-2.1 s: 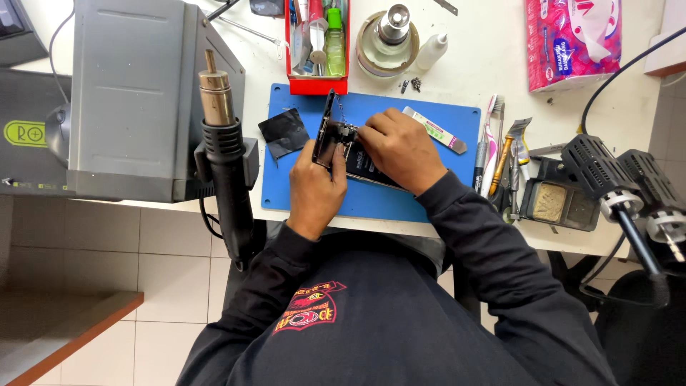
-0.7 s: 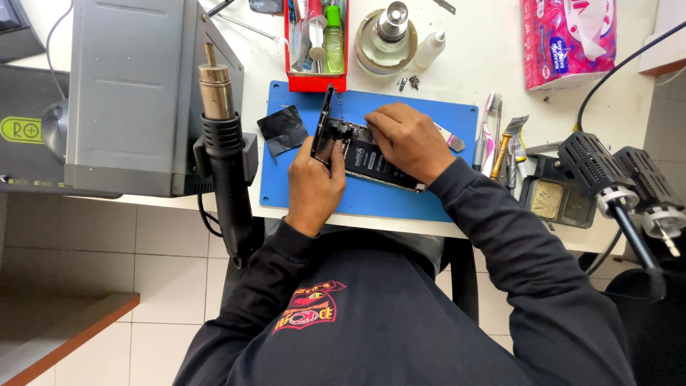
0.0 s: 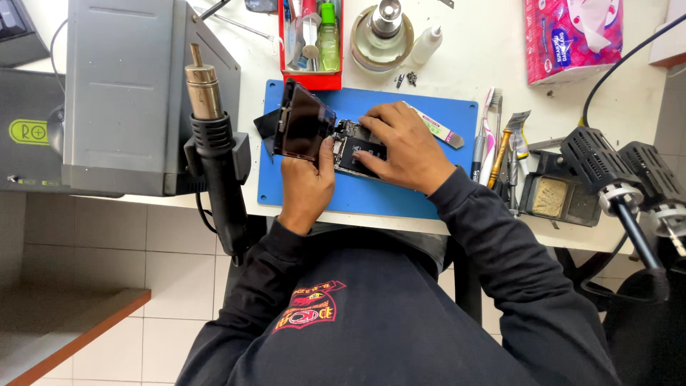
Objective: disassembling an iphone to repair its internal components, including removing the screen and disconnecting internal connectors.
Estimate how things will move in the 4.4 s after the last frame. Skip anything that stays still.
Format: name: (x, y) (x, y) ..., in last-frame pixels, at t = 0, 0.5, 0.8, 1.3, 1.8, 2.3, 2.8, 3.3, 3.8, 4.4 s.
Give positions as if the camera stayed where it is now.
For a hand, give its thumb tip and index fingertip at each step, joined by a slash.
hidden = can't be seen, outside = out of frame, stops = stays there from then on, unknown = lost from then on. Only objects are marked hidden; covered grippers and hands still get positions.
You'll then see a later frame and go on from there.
black iPhone screen assembly: (302, 122) (343, 121) (363, 117) (374, 103) (296, 151) (282, 150) (277, 153) stops
open iPhone body with battery: (373, 157) (389, 171) (389, 171) (381, 166) (381, 158) (382, 151) (371, 156) (383, 157) stops
left hand: (330, 140)/(328, 168) (380, 148)/(387, 140) (393, 150)/(392, 160) (348, 153)/(360, 152) (387, 182)/(373, 170) (390, 183)/(381, 167) (356, 177)/(360, 140) (342, 158)/(340, 124) (340, 161)/(340, 133) (345, 159)/(344, 135)
right hand: (358, 152)/(360, 123) (389, 146)/(383, 124) (406, 142)/(400, 114) (397, 128)/(393, 118) (323, 144)/(306, 113) (301, 162)/(298, 125) (365, 148)/(360, 114) (409, 186)/(415, 132) (407, 185)/(422, 127) (410, 183)/(423, 127)

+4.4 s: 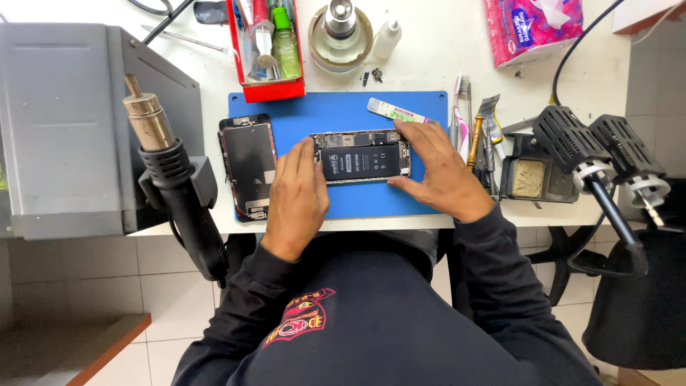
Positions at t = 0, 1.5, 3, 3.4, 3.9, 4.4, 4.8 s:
open iPhone body with battery: (360, 157) (361, 128) (362, 126) (360, 128) (359, 153) stops
gold precision screwdriver: (474, 145) (474, 145) (474, 145) (474, 145) (474, 145) (474, 132) (483, 132)
left hand: (318, 164)/(314, 139) (352, 163)/(323, 99) (355, 160)/(298, 86) (358, 162)/(293, 86) (352, 184)/(333, 130) (416, 169)/(413, 136) (442, 181)/(455, 159)
right hand: (388, 179)/(393, 122) (395, 121)/(401, 102) (403, 125)/(410, 82) (404, 127)/(406, 84) (397, 148)/(408, 116) (469, 135)/(477, 131) (474, 131)/(480, 131)

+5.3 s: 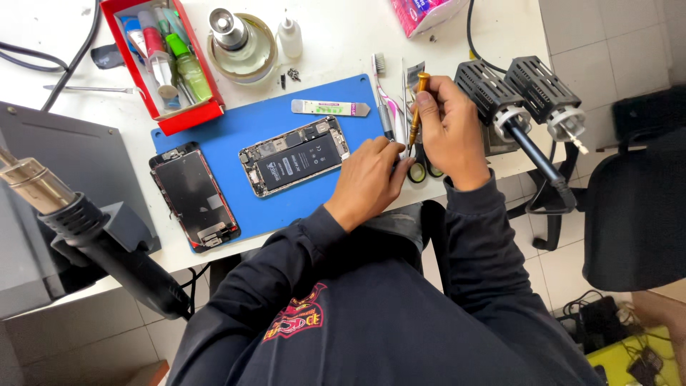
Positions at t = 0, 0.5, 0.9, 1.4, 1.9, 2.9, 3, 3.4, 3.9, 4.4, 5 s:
open iPhone body with battery: (295, 157) (295, 157) (295, 157) (295, 141) (303, 160) (309, 163) stops
gold precision screwdriver: (417, 112) (411, 100) (416, 99) (332, 105) (323, 112) (336, 110) (337, 109) stops
left hand: (410, 163)/(402, 150) (406, 160)/(399, 163) (403, 168)/(391, 165) (269, 158)/(258, 137) (310, 186)/(273, 143) (310, 152)/(308, 145) (310, 152)/(308, 146) (312, 149)/(305, 141) (313, 148)/(306, 144) (308, 144)/(303, 148) (316, 164)/(309, 154)
right hand: (426, 90)/(416, 93) (420, 81)/(409, 82) (420, 89)/(407, 85) (323, 108)/(329, 97) (319, 115)/(332, 104) (340, 101)/(345, 88) (341, 100)/(348, 86) (347, 96)/(354, 83) stops

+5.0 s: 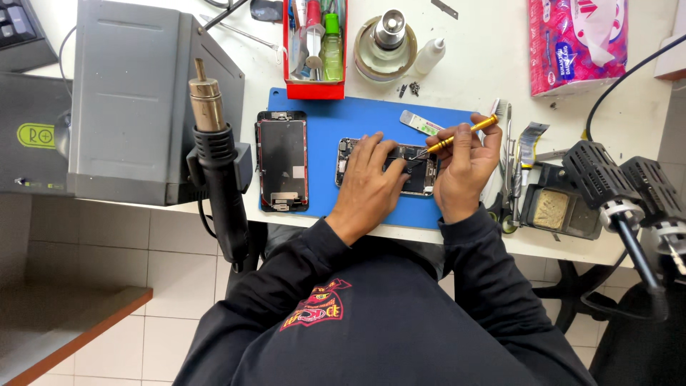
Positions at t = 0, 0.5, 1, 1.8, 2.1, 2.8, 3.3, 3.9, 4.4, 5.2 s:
gold precision screwdriver: (458, 137) (460, 137) (460, 136) (431, 141) (419, 148) (415, 147) (407, 146) (427, 141) (424, 142) (425, 147)
left hand: (404, 174)/(400, 163) (408, 186)/(412, 163) (397, 183)/(378, 138) (394, 184)/(383, 152) (397, 184)/(381, 152) (398, 184)/(372, 150) (396, 185)/(372, 150) (397, 184)/(373, 150) (398, 186)/(369, 149) (389, 201)/(367, 132)
right hand: (466, 126)/(475, 118) (470, 127)/(478, 118) (464, 129)/(480, 119) (424, 136)/(418, 129) (405, 151)/(414, 158) (406, 150)/(413, 157) (403, 155)/(408, 157) (420, 147)/(421, 145) (415, 143)/(415, 141) (414, 148)/(414, 147)

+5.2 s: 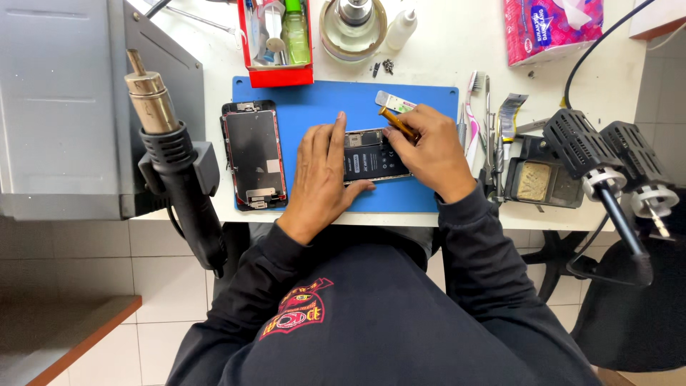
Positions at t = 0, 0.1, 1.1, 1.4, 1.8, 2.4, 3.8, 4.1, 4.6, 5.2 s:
gold precision screwdriver: (403, 127) (405, 127) (390, 159) (387, 157) (382, 161) (413, 126) (422, 129) (426, 130) (429, 114) (405, 132)
right hand: (392, 129)/(392, 127) (393, 131)/(393, 127) (377, 158)/(371, 144) (374, 158)/(365, 138) (371, 162)/(363, 140) (399, 139)/(398, 111) (407, 135)/(415, 124) (409, 135)/(416, 128) (435, 105)/(413, 118) (387, 127)/(397, 127)

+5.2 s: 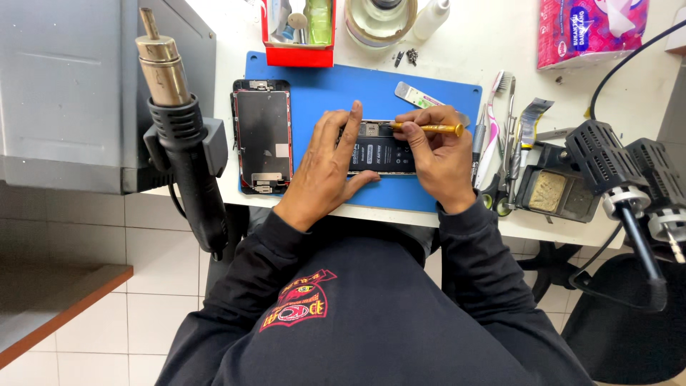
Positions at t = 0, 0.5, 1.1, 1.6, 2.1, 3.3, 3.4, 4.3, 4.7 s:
gold precision screwdriver: (427, 129) (425, 132) (418, 140) (430, 129) (418, 134) (381, 121) (380, 119) (367, 119) (367, 123)
left hand: (380, 175)/(361, 104) (379, 174)/(363, 104) (378, 175)/(366, 105) (379, 175)/(363, 105) (381, 177)/(355, 101) (372, 169)/(337, 97) (371, 170)/(338, 98) (371, 171)/(328, 95) (372, 172)/(329, 96)
right hand: (408, 121)/(418, 123) (407, 125)/(415, 126) (401, 133)/(410, 134) (418, 122)/(425, 122) (400, 128)/(410, 131) (376, 125)/(375, 121) (374, 123)/(376, 119) (361, 121)/(366, 119) (361, 125)/(365, 122)

